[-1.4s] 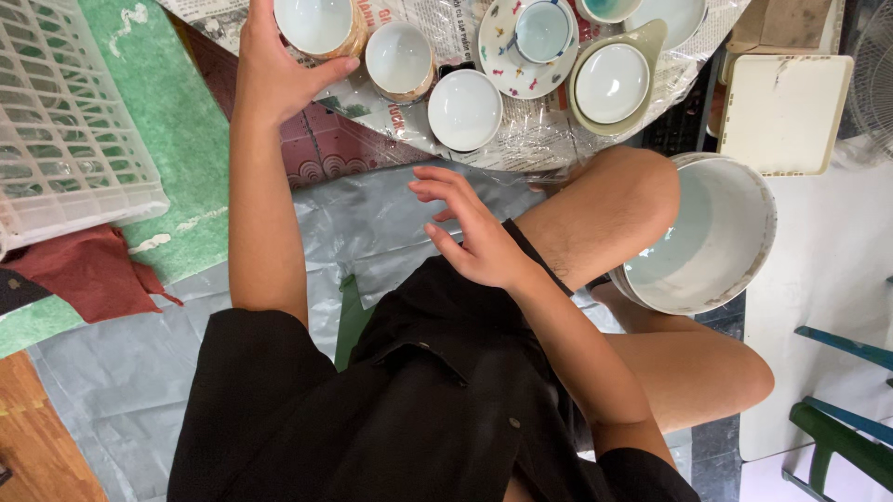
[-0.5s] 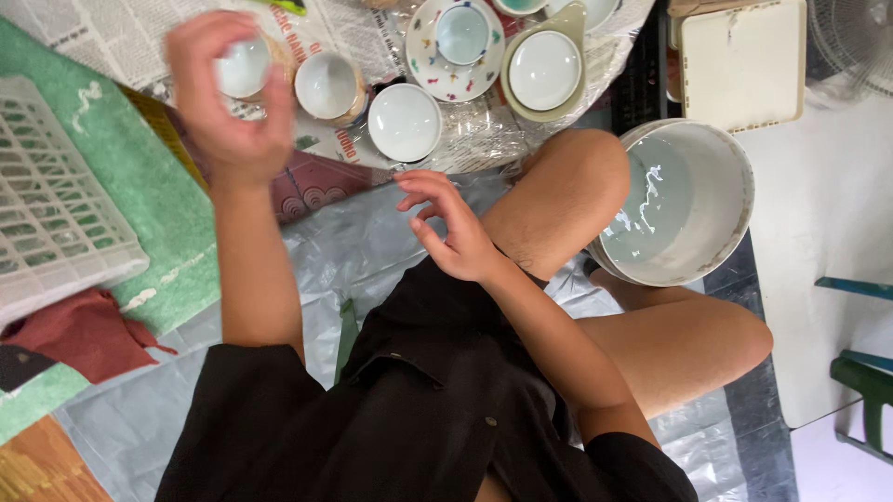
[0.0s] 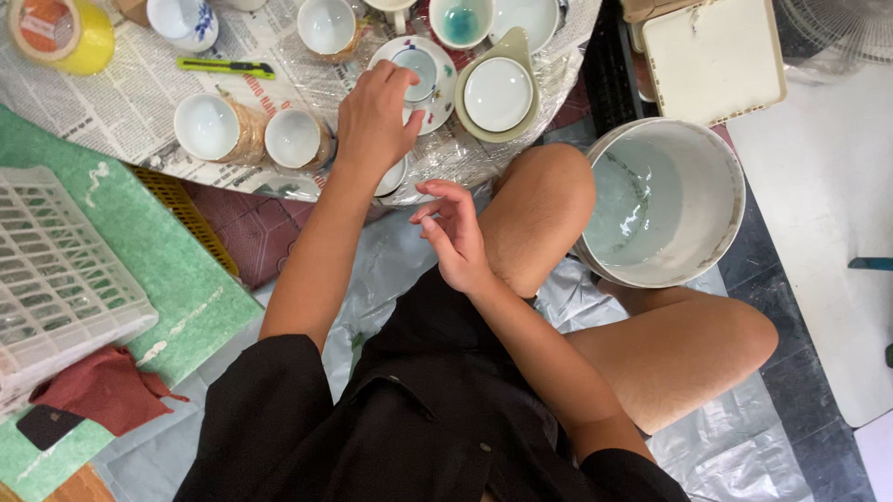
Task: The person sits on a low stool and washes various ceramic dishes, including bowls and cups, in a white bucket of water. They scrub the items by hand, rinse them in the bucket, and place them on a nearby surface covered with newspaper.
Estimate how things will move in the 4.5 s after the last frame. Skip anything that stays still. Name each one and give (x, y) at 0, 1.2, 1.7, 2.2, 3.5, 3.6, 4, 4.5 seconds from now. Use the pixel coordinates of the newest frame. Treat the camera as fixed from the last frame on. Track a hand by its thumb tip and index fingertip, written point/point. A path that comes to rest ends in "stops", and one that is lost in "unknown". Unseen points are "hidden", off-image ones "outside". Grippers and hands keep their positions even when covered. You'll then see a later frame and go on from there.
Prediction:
white cup with blue stripes: (413, 74) (582, 62) (857, 177) (718, 195) (721, 200) (740, 198) (757, 188) (746, 182)
left hand: (421, 112)/(414, 85) (542, 84)/(548, 69) (858, 177)/(853, 159) (778, 169)/(771, 155) (695, 191)/(743, 161) (687, 199)/(742, 160) (704, 201)/(724, 170) (712, 201)/(716, 177)
right hand: (424, 223)/(430, 191) (547, 180)/(584, 150) (824, 194)/(832, 156) (688, 206)/(715, 186) (696, 229)/(711, 182) (713, 228)/(732, 180) (736, 214)/(774, 168) (768, 184)/(727, 182)

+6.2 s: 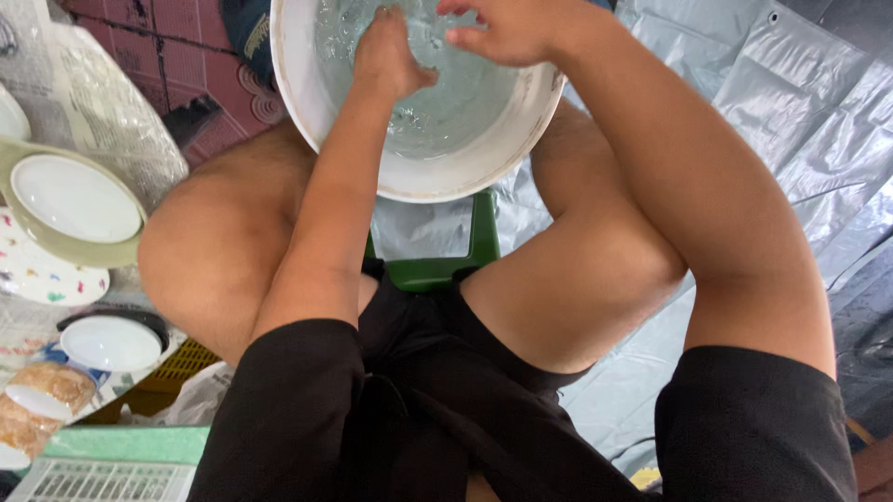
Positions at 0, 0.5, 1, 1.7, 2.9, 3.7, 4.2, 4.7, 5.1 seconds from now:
white cup with blue stripes: (416, 56) (453, 14) (395, 8) hidden hidden hidden (389, 17) (387, 40) (403, 45)
left hand: (433, 73)/(402, 4) (451, 56)/outside (406, 47)/outside (414, 40)/(384, 10) (416, 49)/(398, 25) (412, 36)/(397, 19) (391, 61)/(366, 23) (387, 77)/(352, 42) (403, 70)/(390, 0)

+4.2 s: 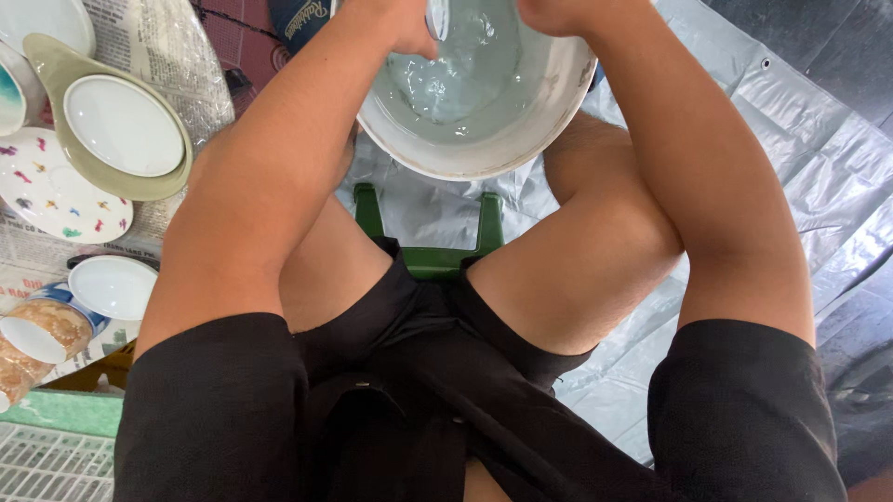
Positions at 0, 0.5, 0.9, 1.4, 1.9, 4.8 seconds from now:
white cup with blue stripes: (437, 18) (429, 40) (441, 49) (468, 9) outside (442, 50)
left hand: (434, 58)/(414, 22) (424, 74)/(396, 39) (438, 72)/(434, 7) (458, 47)/outside (419, 44)/outside (427, 90)/(427, 21)

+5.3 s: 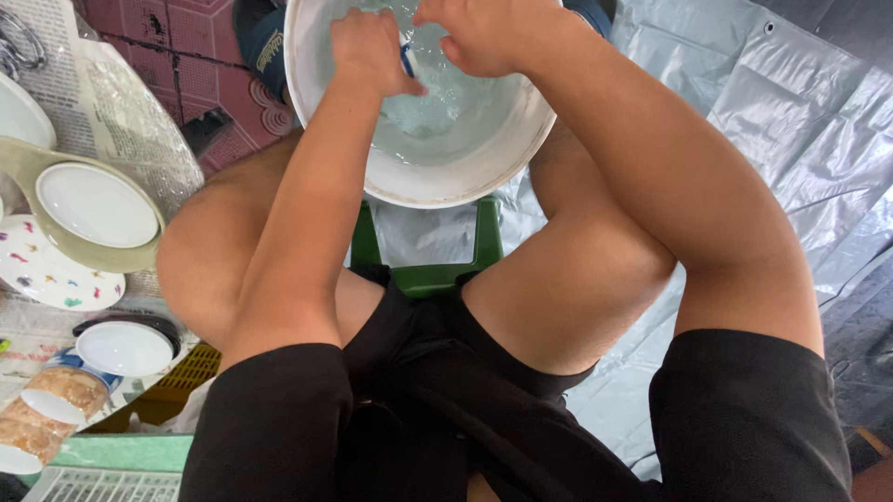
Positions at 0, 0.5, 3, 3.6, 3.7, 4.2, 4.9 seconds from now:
white cup with blue stripes: (407, 63) (405, 90) (432, 35) (429, 26) (431, 35) (436, 38) (418, 83)
left hand: (413, 96)/(381, 31) (399, 106)/(401, 54) outside/(423, 5) (423, 38)/(396, 35) (424, 28)/(397, 27) (421, 46)/(394, 43) (383, 42)/(380, 17)
right hand: (449, 48)/(424, 22) (449, 45)/(426, 16) (399, 80)/outside (419, 65)/(465, 24) (426, 65)/(459, 12) (435, 67)/(467, 8) (436, 91)/(401, 58)

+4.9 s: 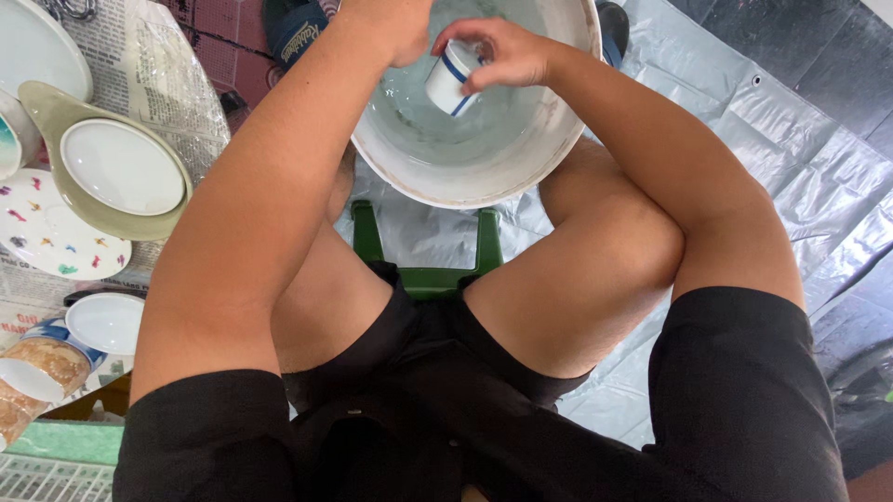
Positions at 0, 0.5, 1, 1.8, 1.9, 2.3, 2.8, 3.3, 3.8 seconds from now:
white cup with blue stripes: (453, 78) (467, 78) (483, 81) (494, 96) (487, 96) (475, 88) (479, 94) (468, 86) (426, 47)
left hand: (418, 36)/(418, 11) (413, 41)/(419, 5) (408, 51)/(424, 9) (401, 59)/(431, 22) (404, 61)/(432, 25) (409, 66)/(434, 29) (412, 77)/(434, 30) (418, 85)/(441, 29) (420, 102)/(401, 15)
right hand: (471, 87)/(439, 52) (445, 33)/(461, 80) (460, 60)/(498, 79) (462, 94)/(506, 85) (459, 89)/(500, 88) (454, 76)/(486, 72) (446, 77)/(476, 76) (450, 68)/(473, 73) (455, 43)/(457, 27)

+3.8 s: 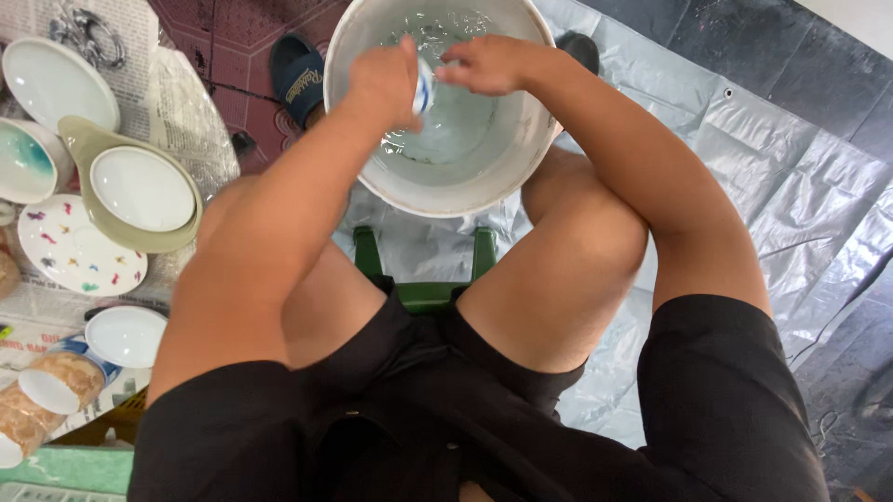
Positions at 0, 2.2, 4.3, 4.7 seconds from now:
white cup with blue stripes: (420, 86) hidden (40, 354) (40, 354)
tan patterned cup with white interior: hidden hidden outside (296, 115)
right hand: (443, 81)/(446, 69) (189, 480)/(161, 500) (173, 426)/(123, 413) (295, 155)/(264, 117)

